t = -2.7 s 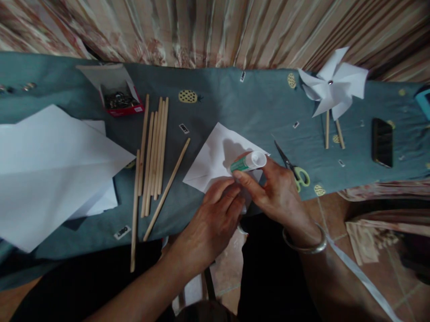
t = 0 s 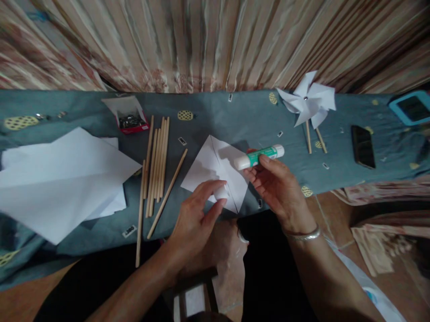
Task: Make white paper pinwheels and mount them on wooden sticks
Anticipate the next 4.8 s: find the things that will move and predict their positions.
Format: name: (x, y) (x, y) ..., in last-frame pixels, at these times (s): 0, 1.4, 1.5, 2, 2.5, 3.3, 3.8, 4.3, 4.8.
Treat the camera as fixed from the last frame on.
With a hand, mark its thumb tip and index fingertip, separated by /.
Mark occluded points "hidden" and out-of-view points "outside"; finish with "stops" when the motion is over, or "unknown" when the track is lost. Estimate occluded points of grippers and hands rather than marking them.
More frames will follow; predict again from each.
green and white glue stick: (259, 157) (231, 166) (228, 161) (184, 133) (187, 135) stops
white glue stick cap: (220, 192) (209, 177) (208, 171) (171, 143) (174, 146) stops
left hand: (224, 201)/(228, 185) (212, 186)/(212, 170) (211, 180)/(211, 165) (174, 148)/(173, 137) (217, 198)/(218, 184) (219, 197)/(223, 194) (219, 197)/(226, 191) (218, 194)/(224, 191) (218, 193)/(222, 189)
right hand: (257, 156)/(250, 155) (225, 170)/(227, 172) (226, 166)/(225, 166) (240, 163)/(235, 156) (251, 179)/(241, 173) (236, 190)/(233, 187) (230, 184)/(229, 187) (231, 182)/(230, 185) (232, 183)/(223, 179)

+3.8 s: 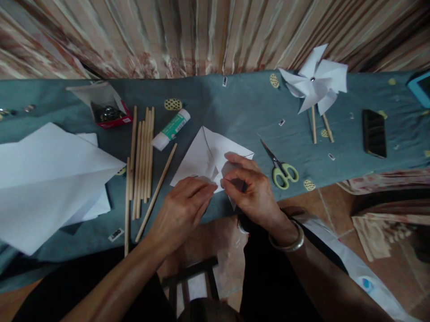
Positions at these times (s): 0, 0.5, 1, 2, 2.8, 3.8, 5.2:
white paper square with diagonal cuts: (214, 164) (213, 163) (213, 164) (210, 163) (213, 167) (225, 183) (225, 180)
left hand: (211, 197)/(218, 189) (210, 193)/(217, 189) (210, 192)/(215, 187) (210, 192)/(213, 187) (209, 193)/(211, 189) (223, 213)/(227, 203) (222, 216)/(237, 203)
right hand: (223, 181)/(222, 184) (224, 179)/(224, 183) (226, 180)/(215, 177) (220, 181)/(207, 169) (240, 167)/(220, 156) (254, 184)/(253, 176) (237, 191)/(237, 193)

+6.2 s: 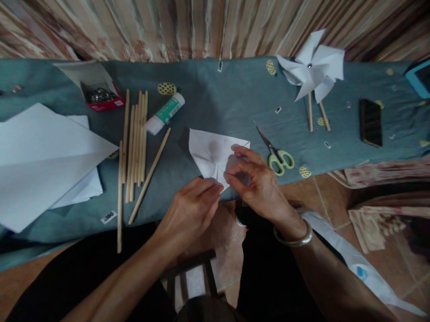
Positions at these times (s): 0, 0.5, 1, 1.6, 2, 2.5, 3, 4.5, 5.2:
left hand: (218, 196)/(226, 190) (219, 196)/(225, 191) (219, 196)/(224, 193) (218, 194)/(223, 194) (219, 194)/(224, 193) (219, 194)/(223, 194) (217, 199)/(219, 195) (189, 168)/(205, 157) (220, 195)/(222, 191)
right hand: (229, 175)/(227, 177) (227, 175)/(226, 178) (230, 176)/(221, 175) (233, 180)/(213, 164) (232, 181)/(213, 167) (226, 183)/(211, 170) (220, 185)/(203, 171) (247, 160)/(246, 156) (246, 171)/(233, 162)

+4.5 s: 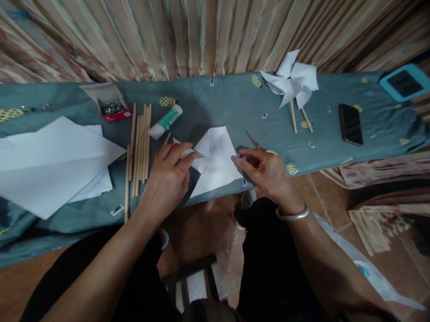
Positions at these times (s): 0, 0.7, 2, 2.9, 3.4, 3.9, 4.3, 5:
left hand: (187, 166)/(200, 156) (214, 190)/(216, 187) (208, 190)/(217, 182) (208, 185)/(213, 177) (207, 184)/(212, 177) (206, 183)/(213, 177) (206, 183)/(213, 177) (206, 183)/(208, 183)
right hand: (237, 158)/(237, 156) (236, 168)/(225, 161) (218, 168)/(217, 170) (216, 167)/(216, 168) (219, 166)/(211, 166) (221, 171)/(203, 162) (217, 176)/(201, 162) (208, 171)/(203, 164)

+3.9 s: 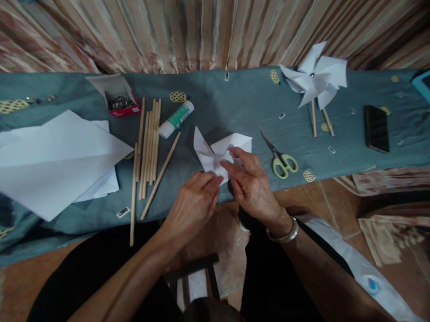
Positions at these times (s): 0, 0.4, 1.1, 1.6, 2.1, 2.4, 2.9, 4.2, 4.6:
white paper square with diagonal cuts: (218, 160) (217, 161) (218, 160) (219, 160) (223, 160) (225, 161) (227, 162) (219, 166) (218, 165)
left hand: (218, 187)/(224, 181) (217, 187)/(224, 181) (217, 188)/(219, 187) (216, 188)/(223, 182) (217, 188)/(223, 183) (217, 188)/(224, 181) (202, 170)/(213, 164) (222, 193)/(223, 191) (220, 194)/(223, 192)
right hand: (234, 175)/(215, 164) (228, 180)/(213, 164) (219, 174)/(214, 165) (225, 173)/(212, 164) (244, 152)/(241, 130) (252, 144)/(247, 131) (258, 159)/(255, 147) (250, 173)/(241, 161) (245, 183)/(237, 168)

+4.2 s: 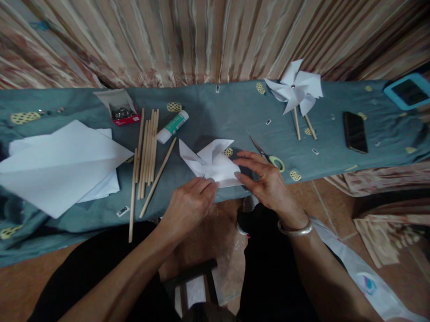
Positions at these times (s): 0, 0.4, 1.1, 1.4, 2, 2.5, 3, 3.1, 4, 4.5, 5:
left hand: (213, 191)/(215, 190) (212, 193)/(215, 191) (211, 199)/(222, 186) (210, 198)/(219, 192) (210, 195)/(217, 189) (210, 194)/(217, 188) (210, 192)/(216, 186) (210, 192)/(216, 186) (209, 191)/(216, 186) (209, 191)/(216, 185) (189, 179)/(194, 173)
right hand: (239, 173)/(231, 163) (235, 182)/(226, 168) (223, 180)/(218, 181) (222, 179)/(218, 179) (225, 182)/(215, 178) (228, 184)/(212, 176) (225, 184)/(211, 174) (226, 184)/(209, 173) (223, 182)/(205, 168) (219, 183)/(209, 174) (219, 188)/(208, 174)

